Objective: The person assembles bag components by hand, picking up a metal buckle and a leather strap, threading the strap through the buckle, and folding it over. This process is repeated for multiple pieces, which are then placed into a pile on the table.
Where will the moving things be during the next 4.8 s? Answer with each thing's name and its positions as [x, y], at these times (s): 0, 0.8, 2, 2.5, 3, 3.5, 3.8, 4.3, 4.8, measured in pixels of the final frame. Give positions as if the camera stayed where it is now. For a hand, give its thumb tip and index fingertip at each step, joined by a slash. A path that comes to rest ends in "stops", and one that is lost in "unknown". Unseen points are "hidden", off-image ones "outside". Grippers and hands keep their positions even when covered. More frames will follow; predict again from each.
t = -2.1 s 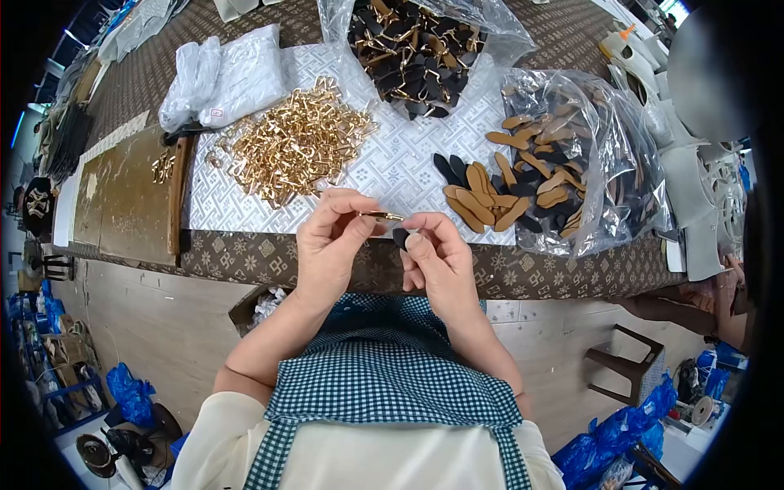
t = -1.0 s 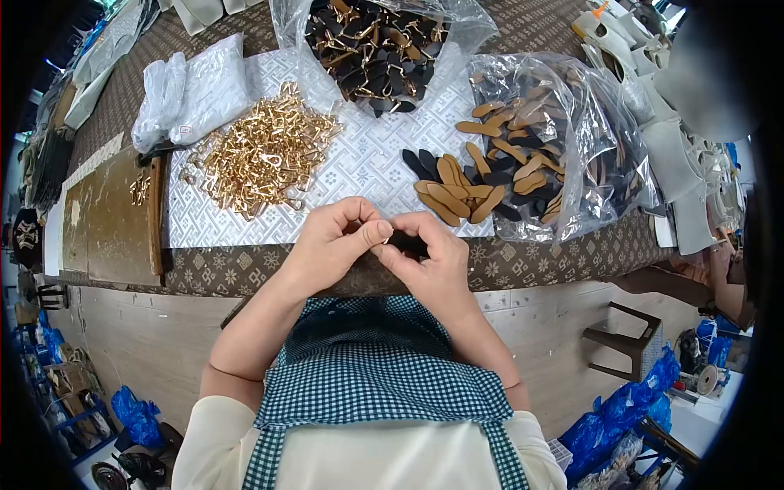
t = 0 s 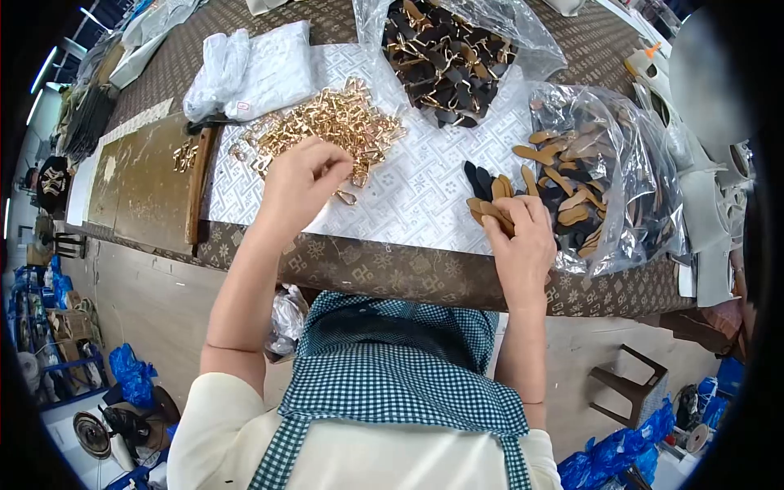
gold metal buckle: hidden [376, 183] [436, 249] [463, 219] hidden hidden hidden hidden hidden
black leather strap: hidden [455, 232] [455, 258] [466, 221] hidden hidden hidden hidden hidden
gold metal buckle: hidden hidden hidden hidden [374, 180] [375, 184] [414, 216] [440, 242] [447, 250]
black leather strap: hidden hidden hidden hidden hidden [447, 229] [447, 233] [461, 251] [458, 257]
left hand: [346, 169]/[346, 163] [364, 178]/[362, 180] [440, 231]/[434, 240] [446, 197]/[438, 202] [365, 181]/[359, 175] [364, 191]/[361, 188] [397, 223]/[399, 207] [437, 236]/[433, 237] [434, 238]/[432, 242]
right hand: [493, 218]/[501, 207] [454, 232]/[454, 224] [427, 255]/[450, 236] [455, 237]/[474, 200] [491, 211]/[493, 202] [455, 223]/[452, 219] [446, 230]/[445, 226] [436, 254]/[447, 226] [443, 252]/[456, 239]

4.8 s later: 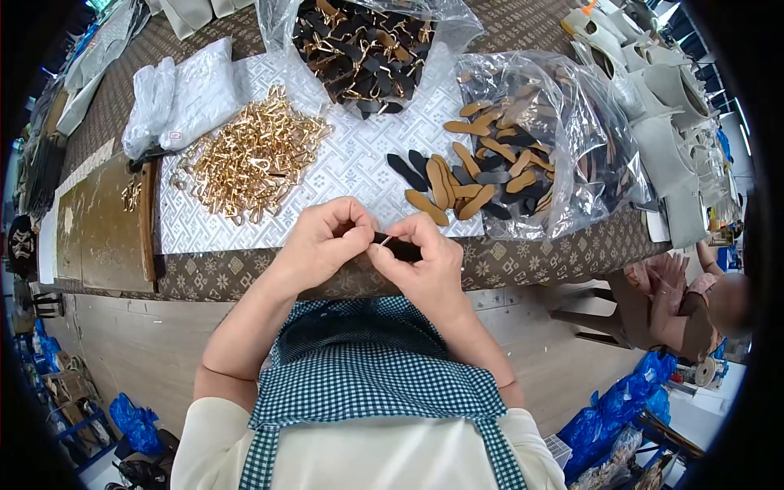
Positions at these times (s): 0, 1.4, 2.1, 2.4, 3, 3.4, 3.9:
gold metal buckle: hidden [313, 195] [353, 206] [377, 232] [385, 244] hidden hidden
black leather strap: hidden [388, 216] [385, 226] [387, 231] [397, 248] [401, 240] hidden
left hand: [369, 232]/[368, 236] [320, 202]/[306, 189] [336, 216]/[340, 201] [366, 233]/[369, 227] [367, 237]/[364, 242] [373, 221]/[370, 229] [288, 173]/[279, 168]
right hand: [380, 244]/[391, 229] [391, 216]/[389, 212] [392, 225]/[390, 217] [387, 231]/[385, 215] [375, 252]/[388, 233] [380, 243]/[401, 225] [423, 191]/[437, 175]

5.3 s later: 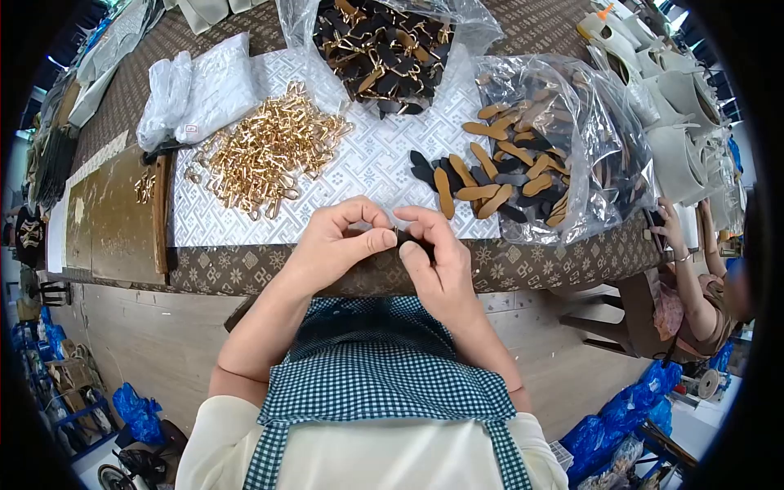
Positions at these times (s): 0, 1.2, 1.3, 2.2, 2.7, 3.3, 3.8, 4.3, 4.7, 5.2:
gold metal buckle: hidden hidden hidden [389, 219] [397, 235] [417, 222] hidden hidden hidden hidden
black leather strap: hidden hidden [452, 195] [419, 223] [415, 241] [416, 223] hidden hidden hidden hidden
gold metal buckle: hidden hidden hidden [347, 180] [347, 180] [347, 180] [347, 180] [369, 181] [396, 179] [401, 158]
left hand: [390, 237]/[385, 232] [308, 173]/[297, 163] [318, 180]/[305, 166] [385, 205]/[385, 210] [391, 226]/[389, 230] [392, 204]/[389, 213] [355, 173]/[361, 153] [366, 188]/[365, 176] [382, 181]/[385, 178] [390, 154]/[397, 157]
right hand: [405, 245]/[405, 219] [438, 199]/[454, 184] [444, 193]/[453, 184] [413, 221]/[419, 208] [384, 246]/[399, 216] [407, 230]/[419, 205] [435, 190]/[440, 174] [436, 193]/[445, 183] [441, 185]/[450, 179] [430, 192]/[427, 160]

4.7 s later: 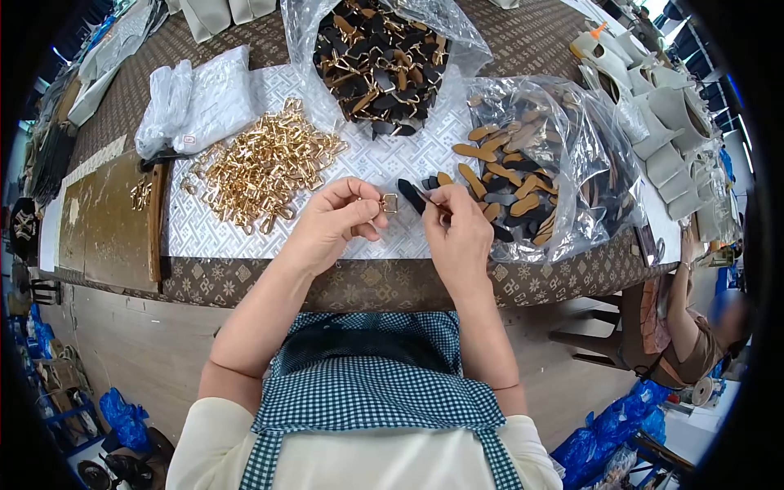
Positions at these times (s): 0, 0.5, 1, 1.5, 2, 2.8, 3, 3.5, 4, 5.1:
gold metal buckle: [387, 203] [392, 183] [386, 181] [416, 181] [407, 211] [414, 204] [404, 94] hidden hidden hidden
black leather strap: [414, 197] [412, 192] [417, 201] [426, 201] [420, 225] [414, 221] [396, 102] hidden hidden hidden
black leather strap: hidden hidden hidden hidden [412, 185] [412, 185] [412, 185] [410, 196] [407, 201] [418, 199]
left hand: [374, 201]/[376, 198] [382, 175]/[388, 178] [373, 170]/[382, 178] [402, 194]/[403, 186] [398, 218]/[391, 222] [387, 206]/[383, 211] [368, 109]/[369, 110] [248, 157]/[234, 130] [335, 197]/[330, 154] [389, 208]/[396, 192]
right hand: [431, 206]/[439, 200] [420, 212]/[417, 182] [416, 216]/[418, 185] [418, 215]/[419, 186] [406, 236]/[408, 194] [393, 235]/[411, 201] [426, 208]/[435, 185] [416, 207]/[424, 196] [416, 207]/[416, 197] [427, 206]/[415, 184]

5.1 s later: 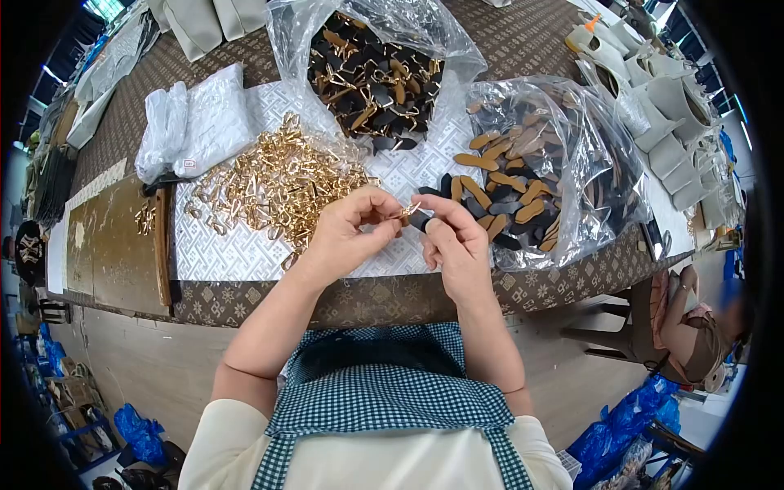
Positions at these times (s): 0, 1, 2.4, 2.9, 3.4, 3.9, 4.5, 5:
gold metal buckle: [407, 213] [407, 243] hidden hidden hidden hidden hidden hidden
black leather strap: [421, 220] [419, 248] hidden hidden hidden hidden hidden hidden
gold metal buckle: hidden hidden [356, 237] [355, 224] [403, 223] [407, 225] [389, 208] hidden
black leather strap: hidden hidden [477, 233] [454, 238] [429, 251] [427, 239] [412, 217] [415, 227]
left hand: [393, 226]/[399, 210] [394, 234]/[389, 236] [353, 243]/[344, 234] [359, 233]/[351, 223] [387, 221]/[387, 230] [414, 230]/[394, 220] [386, 208]/[376, 202] [409, 211]/[404, 210]
right hand: [431, 224]/[418, 201] [395, 254]/[407, 233] [485, 233]/[486, 221] [451, 243]/[456, 238] [419, 255]/[432, 236] [412, 243]/[426, 228] [412, 225]/[424, 213] [403, 235]/[417, 220]

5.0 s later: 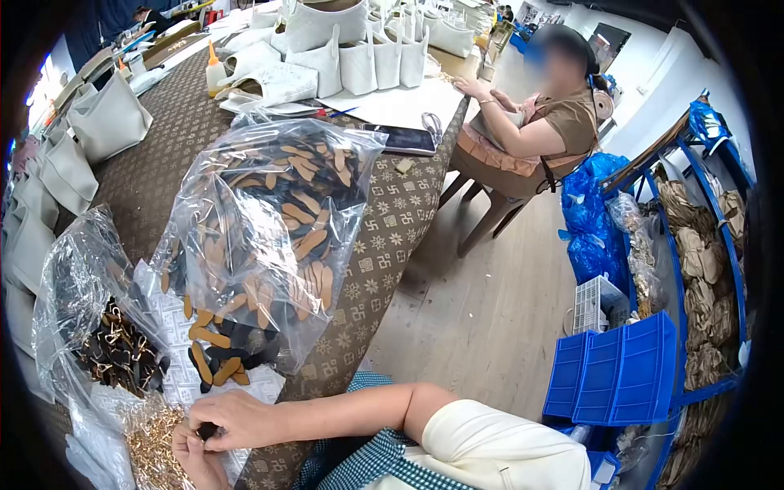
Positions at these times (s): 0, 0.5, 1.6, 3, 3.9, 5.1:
black leather strap: [207, 430] [209, 431] [182, 418] hidden hidden hidden
black leather strap: hidden hidden [213, 384] [219, 381] [198, 425] [210, 423]
left hand: [189, 432]/[195, 424] [189, 431]/[196, 437] [170, 427]/[167, 424] [196, 444]/[184, 438] [185, 424]/[179, 411] [195, 434]/[186, 421]
right hand: [207, 444]/[204, 425] [215, 441]/[204, 426] [244, 408]/[236, 404] [234, 382]/[224, 375] [208, 429]/[196, 419] [204, 431]/[204, 428]

